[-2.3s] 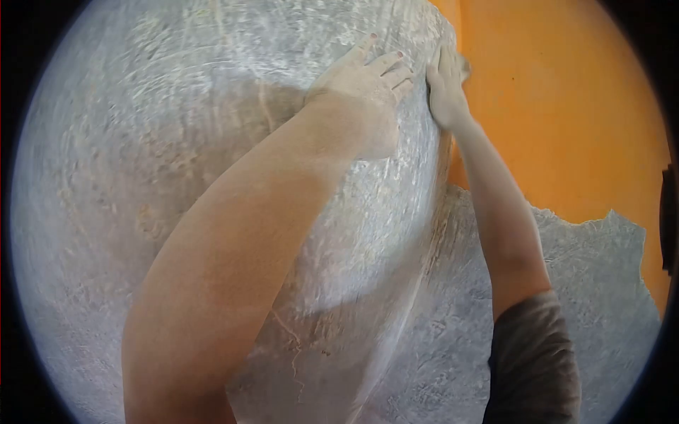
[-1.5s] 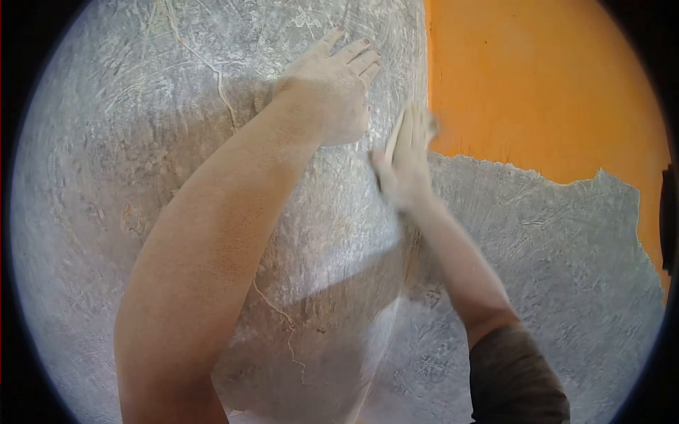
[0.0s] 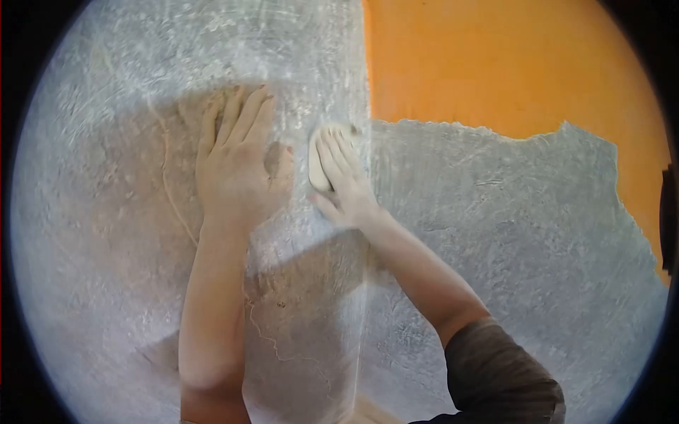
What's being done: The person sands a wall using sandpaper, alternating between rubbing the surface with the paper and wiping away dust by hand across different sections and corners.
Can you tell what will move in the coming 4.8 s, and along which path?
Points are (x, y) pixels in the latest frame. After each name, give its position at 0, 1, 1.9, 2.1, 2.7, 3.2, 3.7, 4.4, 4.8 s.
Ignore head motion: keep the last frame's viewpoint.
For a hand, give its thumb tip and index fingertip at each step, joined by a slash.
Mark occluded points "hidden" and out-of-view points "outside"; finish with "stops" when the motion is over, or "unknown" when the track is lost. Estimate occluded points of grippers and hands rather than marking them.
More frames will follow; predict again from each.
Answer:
folded sheet of sandpaper: (329, 157) (513, 192) (532, 167) (493, 187) (434, 160) (421, 104) (382, 204) (618, 264) (628, 301)
left hand: (277, 144)/(270, 94) (467, 215)/(460, 167) (438, 241)/(430, 206) (425, 255)/(422, 222) (408, 267)/(406, 234) (403, 281)/(398, 248) (402, 292)/(399, 260) (417, 283)/(401, 247) (477, 285)/(478, 239)
right hand: (315, 189)/(326, 138) (517, 227)/(511, 177) (534, 195)/(511, 165) (505, 217)/(479, 186) (453, 180)/(426, 163) (418, 139)/(401, 113) (396, 209)/(378, 198) (587, 278)/(599, 249) (602, 296)/(621, 276)

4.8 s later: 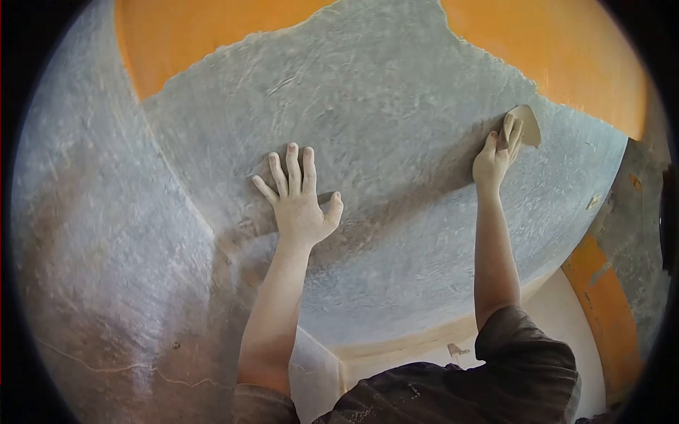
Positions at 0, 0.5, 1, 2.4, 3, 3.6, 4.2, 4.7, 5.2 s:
folded sheet of sandpaper: (521, 128) (523, 86) (515, 81) (279, 67) (202, 44) (198, 167) (163, 96) (183, 140) (168, 123)
left hand: (335, 194)/(305, 150) (390, 108)/(399, 53) (417, 75)/(402, 26) (224, 148)/(182, 123) (252, 231)/(229, 209) (268, 250)/(245, 229) (266, 250)/(245, 229) (224, 208)/(178, 180) (200, 152)/(177, 119)
right hand: (485, 135)/(497, 109) (493, 102)/(499, 76) (490, 109)/(487, 80) (308, 82)/(269, 72) (203, 82)/(186, 60) (216, 178)/(184, 165) (196, 112)/(157, 105) (219, 149)/(175, 149) (210, 114)/(176, 100)

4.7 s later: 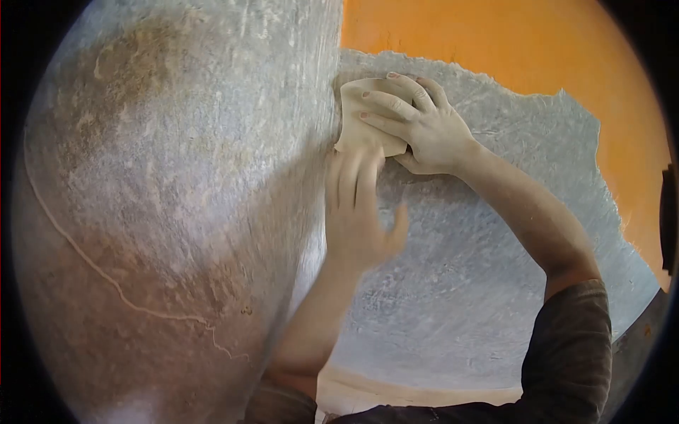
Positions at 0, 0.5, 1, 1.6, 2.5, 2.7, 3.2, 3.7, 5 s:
folded sheet of sandpaper: (371, 114) (370, 90) (373, 69) (358, 146) (356, 165) (356, 106) (351, 129) (364, 184) (357, 172)
left hand: (397, 205)/(377, 153) (377, 136)/(373, 91) (388, 105)/(376, 70) (372, 171)/(363, 140) (380, 189)/(369, 159) (384, 156)/(373, 126) (374, 155)/(359, 127) (389, 191)/(372, 159) (385, 187)/(369, 156)
right hand: (398, 146)/(362, 117) (417, 113)/(397, 77) (435, 107)/(428, 73) (440, 119)/(426, 86) (394, 166)/(377, 141) (402, 168)/(389, 151) (397, 186)/(393, 174) (388, 181)/(364, 149) (390, 173)/(374, 137)

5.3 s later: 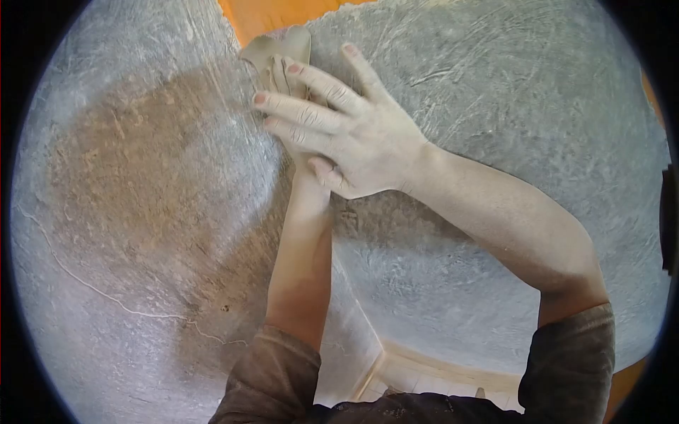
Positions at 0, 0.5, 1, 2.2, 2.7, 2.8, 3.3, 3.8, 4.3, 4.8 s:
folded sheet of sandpaper: (278, 59) (276, 77) (313, 162) (308, 156) (302, 135) (324, 187) (334, 207) (337, 211) (331, 201) (365, 205)
left hand: (332, 143)/(312, 116) (326, 130)/(315, 95) (348, 173)/(325, 142) (336, 175)/(318, 144) (344, 169)/(330, 141) (358, 200)/(337, 175) (357, 216)/(339, 191) (368, 217)/(346, 192) (366, 207)/(334, 183) (397, 218)/(378, 184)
right hand: (313, 154)/(269, 124) (311, 155)/(268, 126) (326, 171)/(282, 136) (322, 179)/(283, 138) (331, 172)/(281, 145) (334, 170)/(283, 141) (320, 175)/(288, 144) (316, 178)/(287, 139) (313, 171)/(285, 130) (410, 214)/(395, 171)

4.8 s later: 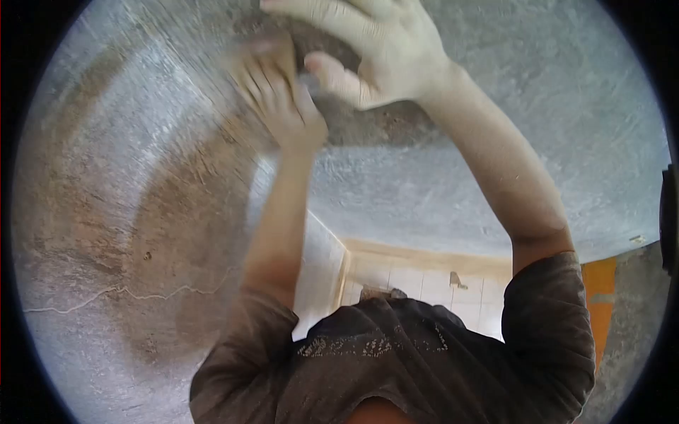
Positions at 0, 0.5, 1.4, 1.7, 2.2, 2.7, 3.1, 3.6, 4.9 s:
folded sheet of sandpaper: (263, 72) (356, 50) (399, 82) (399, 125) (321, 116) (234, 106) (250, 122) (240, 105) (270, 114)
left hand: (307, 77)/(275, 46) (399, 57)/(370, 3) (416, 106)/(404, 68) (414, 140)/(400, 107) (346, 127)/(314, 101) (268, 116)/(241, 98) (279, 128)/(257, 107) (267, 113)/(244, 92) (287, 123)/(272, 102)
right hand: (310, 47)/outside (487, 68)/(499, 20) (540, 135)/(558, 103) (495, 132)/(510, 93) (444, 84)/(438, 41) (299, 61)/(277, 29) (252, 67)/(224, 40) (192, 66)/(151, 53) (183, 62)/(153, 36)

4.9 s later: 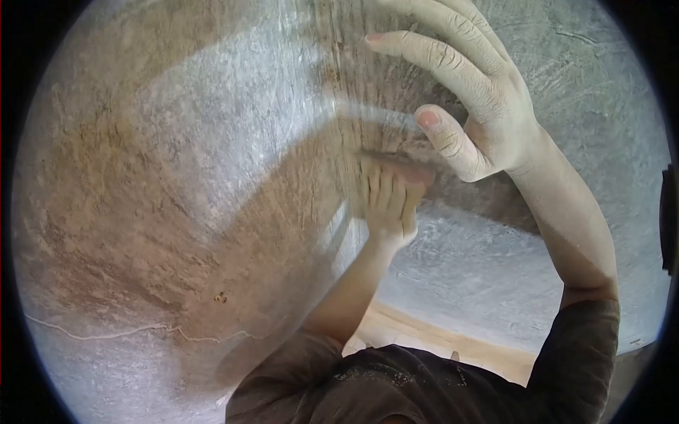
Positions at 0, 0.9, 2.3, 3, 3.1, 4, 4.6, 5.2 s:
folded sheet of sandpaper: (395, 180) (375, 110) (387, 158) (589, 129) (622, 111) (576, 90) outside (418, 43)
left hand: (408, 197)/(402, 170) (400, 148)/(384, 109) (416, 177)/(403, 140) (585, 194)/(577, 139) (612, 197)/(610, 141) (419, 73)/(374, 13) (401, 173)/(376, 134) (405, 189)/(377, 147)
right hand: (421, 110)/(386, 40) (452, 125)/(415, 38) (489, 119)/(456, 46) (583, 188)/(582, 144) (611, 162)/(616, 105) (558, 122)/(549, 42) outside (420, 84)/(387, 19)

